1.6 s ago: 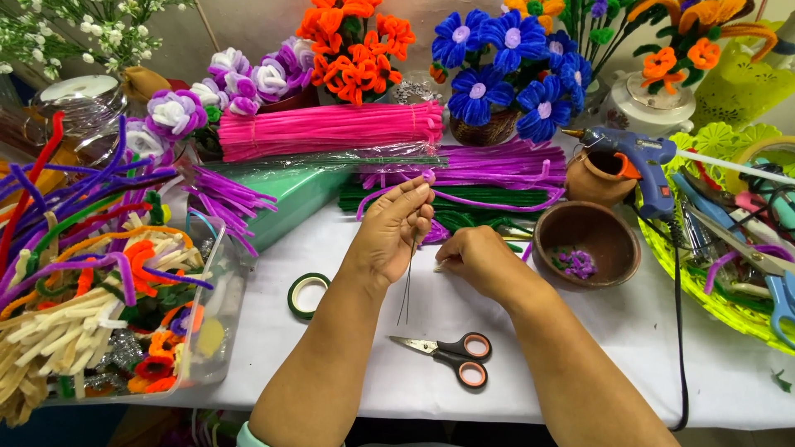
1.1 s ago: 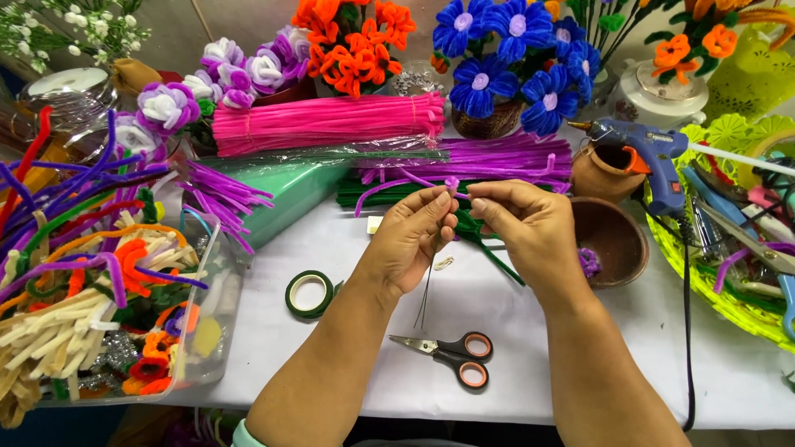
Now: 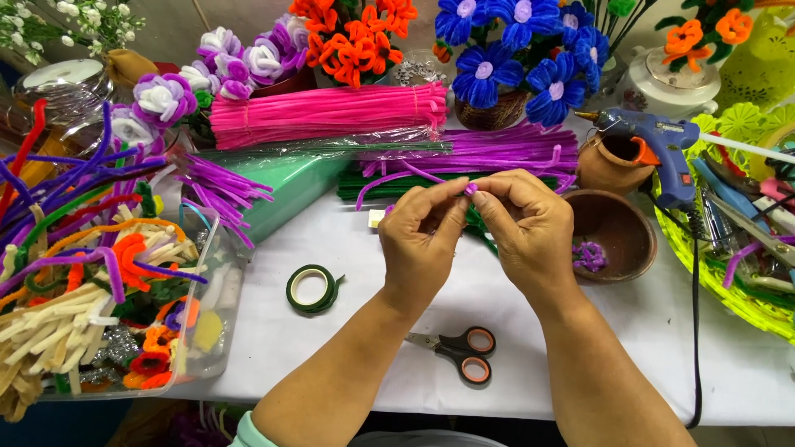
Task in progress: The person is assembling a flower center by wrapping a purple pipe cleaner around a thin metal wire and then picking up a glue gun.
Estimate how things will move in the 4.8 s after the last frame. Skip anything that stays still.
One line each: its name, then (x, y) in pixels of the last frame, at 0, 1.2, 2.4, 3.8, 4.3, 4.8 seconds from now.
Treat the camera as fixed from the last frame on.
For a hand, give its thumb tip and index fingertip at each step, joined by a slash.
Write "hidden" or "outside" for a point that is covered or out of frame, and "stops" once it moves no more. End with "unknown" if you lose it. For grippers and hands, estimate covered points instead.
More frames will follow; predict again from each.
left hand: (464, 198)/(462, 183) (463, 196)/(463, 187) (462, 197)/(470, 190) (470, 204)/(472, 199) (458, 209)/(465, 202) (455, 202)/(464, 201)

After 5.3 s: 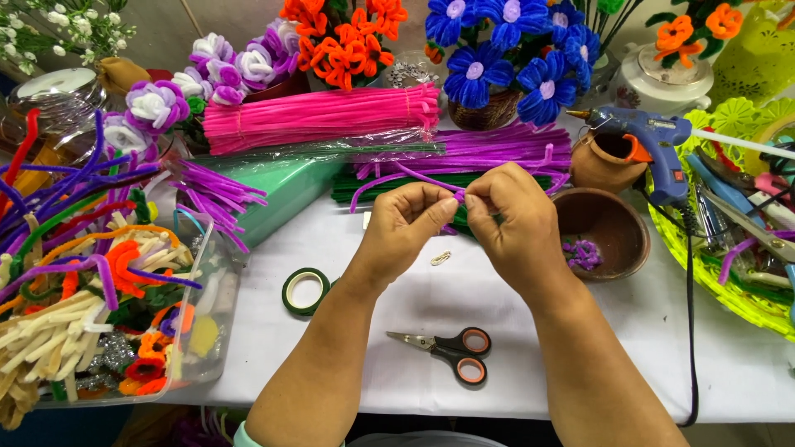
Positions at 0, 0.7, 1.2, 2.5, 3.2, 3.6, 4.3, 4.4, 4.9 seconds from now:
short purple pipe cleaner: (460, 195) (463, 201) (456, 194) (467, 193) (480, 212) (483, 208) (452, 194) (454, 193) (450, 201)
thin metal wire: hidden (405, 221) hidden (357, 247) hidden hidden hidden (352, 246) (379, 263)
left hand: (456, 202)/(460, 203) (453, 199)/(453, 203) (452, 194)/(454, 199) (451, 194)/(451, 202) (459, 209)/(461, 218) (464, 215)/(467, 219) (458, 195)/(460, 186) (453, 195)/(455, 191) (443, 191)/(448, 188)
right hand: (470, 192)/(465, 198) (478, 205)/(474, 214) (466, 187)/(471, 185) (492, 184)/(490, 202) (500, 186)/(499, 203) (505, 177)/(498, 192) (469, 191)/(461, 192) (468, 189)/(463, 192) (463, 216)/(460, 218)

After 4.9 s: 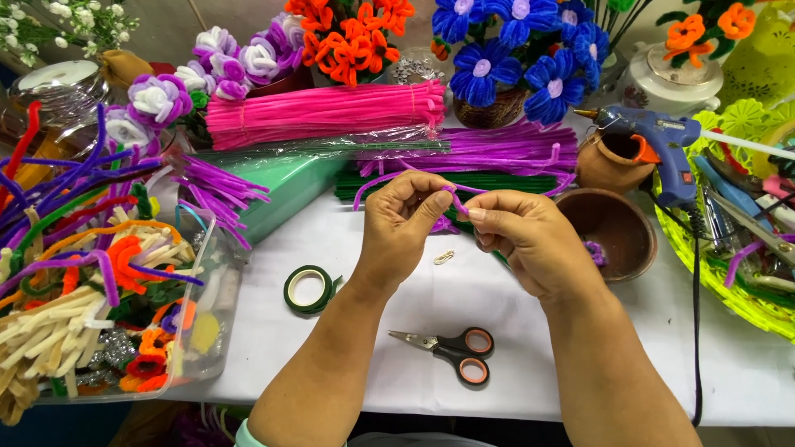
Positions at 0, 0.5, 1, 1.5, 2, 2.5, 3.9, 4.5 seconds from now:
short purple pipe cleaner: (456, 201) (448, 198) (446, 190) (448, 191) (458, 190) (456, 194) (488, 199) (459, 191)
thin metal wire: (383, 263) (407, 279) (420, 273) (398, 266) (375, 259) (350, 251) (354, 225) hidden
left hand: (450, 190)/(454, 188) (429, 181)/(435, 184) (430, 180)/(437, 180) (442, 182)/(442, 173) (450, 191)/(452, 184) (445, 186)/(450, 185) (476, 224)/(476, 228) (455, 193)/(459, 198)
right hand: (469, 216)/(466, 218) (464, 195)/(464, 196) (468, 190)/(472, 201) (463, 196)/(480, 167) (457, 198)/(461, 194) (455, 209)/(453, 212) (483, 195)/(488, 208) (459, 195)/(462, 192)

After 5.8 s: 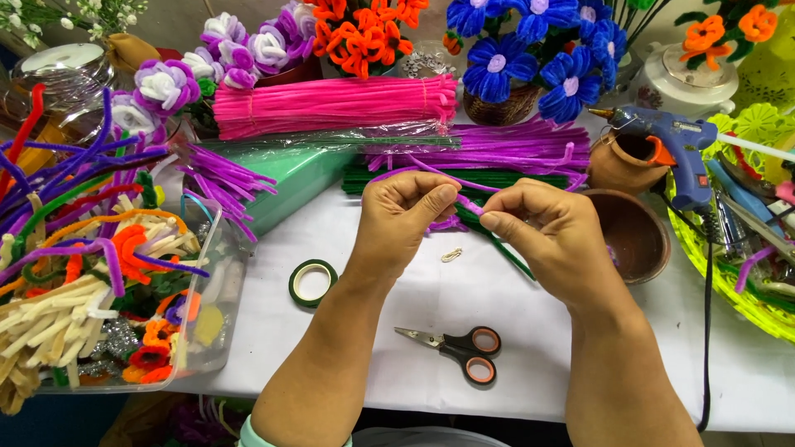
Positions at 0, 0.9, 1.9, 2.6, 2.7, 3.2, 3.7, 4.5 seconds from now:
short purple pipe cleaner: (470, 205) (476, 209) (476, 208) (478, 206) (477, 201) (470, 191) (468, 197) (487, 248)
thin metal wire: hidden (424, 277) (424, 283) (434, 281) (441, 250) hidden hidden hidden
left hand: (453, 186)/(455, 183) (463, 205)/(463, 200) (463, 203)/(467, 203) (461, 208)/(471, 201) (462, 206)/(472, 195) (464, 194)/(452, 157) (460, 185)/(437, 138) (476, 218)/(457, 150)
right hand: (484, 213)/(484, 215) (483, 217)/(493, 218) (483, 212)/(493, 210) (491, 206)/(501, 207) (494, 202)/(504, 204) (475, 204)/(481, 199) (461, 217)/(470, 209) (481, 209)/(470, 212)

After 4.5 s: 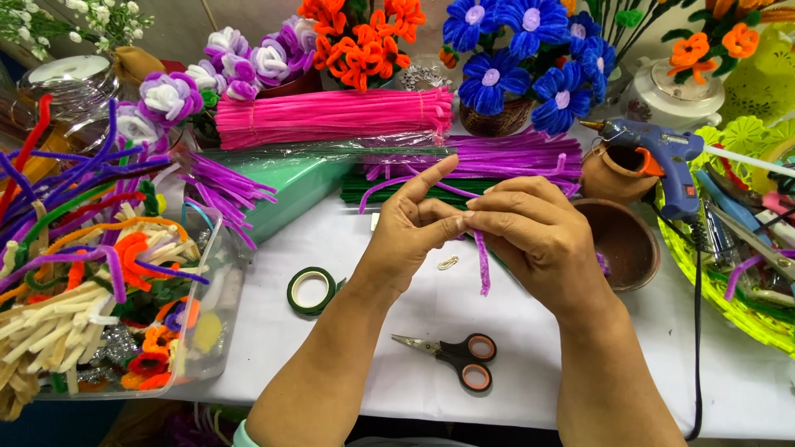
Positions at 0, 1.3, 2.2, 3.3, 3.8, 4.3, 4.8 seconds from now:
short purple pipe cleaner: (481, 255) (513, 192) (465, 206) (513, 191) (470, 258) (470, 273) (470, 273)
thin metal wire: hidden (372, 249) (367, 257) (370, 241) (464, 202) (481, 213) (413, 236)
left hand: (470, 225)/(452, 160) (481, 226)/(471, 166) (460, 208)/(422, 154) (490, 240)/(490, 173) (463, 209)/(433, 142) (478, 216)/(463, 165) (429, 181)/(436, 176)
right hand: (474, 217)/(463, 220) (496, 205)/(498, 218) (465, 214)/(465, 224) (502, 195)/(502, 191) (499, 266)/(490, 262) (496, 199)/(493, 203) (479, 268)/(472, 263)

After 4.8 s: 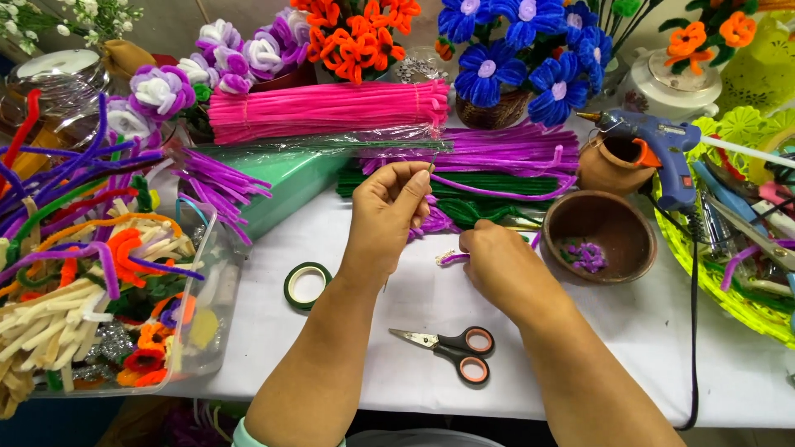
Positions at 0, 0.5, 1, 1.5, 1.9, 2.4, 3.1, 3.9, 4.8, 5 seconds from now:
thin metal wire: (410, 230) (394, 265) (390, 273) (380, 276) (394, 285) (453, 197) (442, 187) stops
small cream stamen bundle: (445, 258) (445, 258) (443, 263) (446, 240) (463, 218) (465, 211) (467, 201) (470, 198) (471, 205) (472, 204)
left hand: (425, 174)/(432, 169) (423, 173)/(429, 166) (421, 173)/(428, 166) (424, 178)/(431, 173) (449, 204)/(460, 199) (467, 208)/(466, 206) (454, 192)/(460, 196) (477, 206)/(476, 192) (466, 214)/(469, 214) (462, 215)/(466, 214)
right hand: (476, 262)/(469, 257) (467, 260)/(462, 248) (447, 268)/(447, 262) (450, 237)/(450, 236) (469, 220)/(467, 220) (474, 206)/(472, 205) (482, 186)/(472, 184) (475, 196)/(470, 199) (485, 197)/(475, 204) (485, 200)/(476, 207)

